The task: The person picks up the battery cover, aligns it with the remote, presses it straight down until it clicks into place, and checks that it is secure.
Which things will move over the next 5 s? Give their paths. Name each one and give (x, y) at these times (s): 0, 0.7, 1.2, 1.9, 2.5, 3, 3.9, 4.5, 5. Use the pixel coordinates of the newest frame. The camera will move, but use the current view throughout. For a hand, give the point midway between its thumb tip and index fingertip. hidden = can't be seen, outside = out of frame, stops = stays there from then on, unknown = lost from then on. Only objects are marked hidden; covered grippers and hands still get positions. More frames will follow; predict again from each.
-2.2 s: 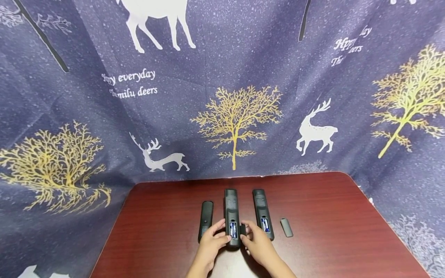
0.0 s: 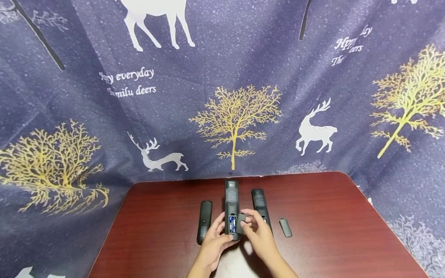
black battery cover: (241, 223) (235, 224) (234, 224) (233, 225) (233, 225) (233, 226) (234, 228) stops

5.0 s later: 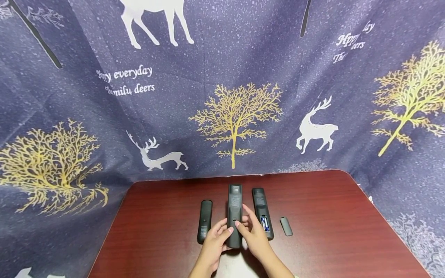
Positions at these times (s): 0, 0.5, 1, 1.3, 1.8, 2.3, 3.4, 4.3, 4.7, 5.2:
right hand: (238, 214) (238, 215) (237, 215) (237, 217) (236, 221) (236, 223) stops

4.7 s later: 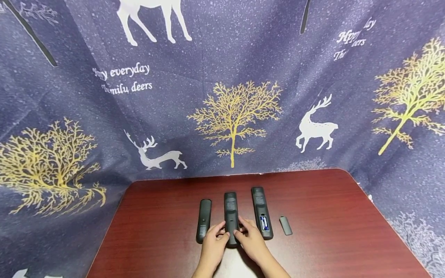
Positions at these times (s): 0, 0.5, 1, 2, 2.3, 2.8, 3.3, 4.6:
left hand: (227, 229) (227, 229) (227, 230) (227, 230) (228, 230) (228, 228) (228, 225) (243, 227)
right hand: (236, 225) (236, 225) (236, 226) (236, 226) (236, 226) (236, 224) (238, 220) (246, 216)

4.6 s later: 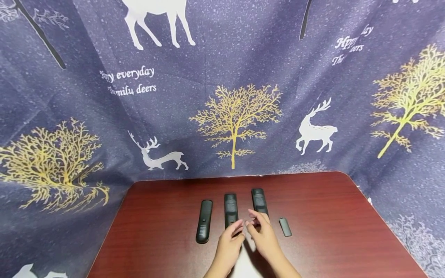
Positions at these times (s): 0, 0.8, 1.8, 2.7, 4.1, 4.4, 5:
left hand: (243, 228) (248, 230) (253, 231) (255, 234) (259, 234) stops
right hand: (246, 217) (254, 217) (265, 218) (275, 219) (287, 221) (286, 222) (281, 223)

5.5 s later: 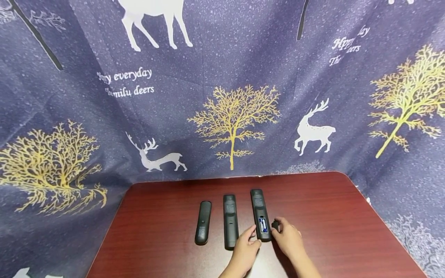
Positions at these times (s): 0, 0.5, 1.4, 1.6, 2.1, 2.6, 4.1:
left hand: (258, 234) (258, 234) (260, 230) (261, 228) (261, 229) (261, 229) (253, 227)

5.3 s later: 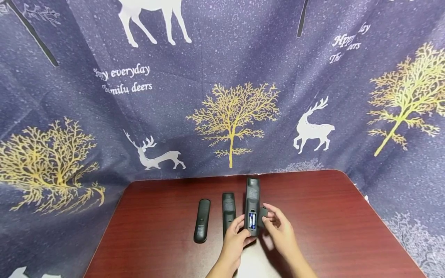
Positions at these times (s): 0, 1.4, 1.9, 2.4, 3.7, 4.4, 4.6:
black battery cover: (263, 216) (254, 220) (253, 220) (252, 221) (252, 222) stops
right hand: (263, 212) (254, 216) (253, 217) (253, 217) (258, 212) stops

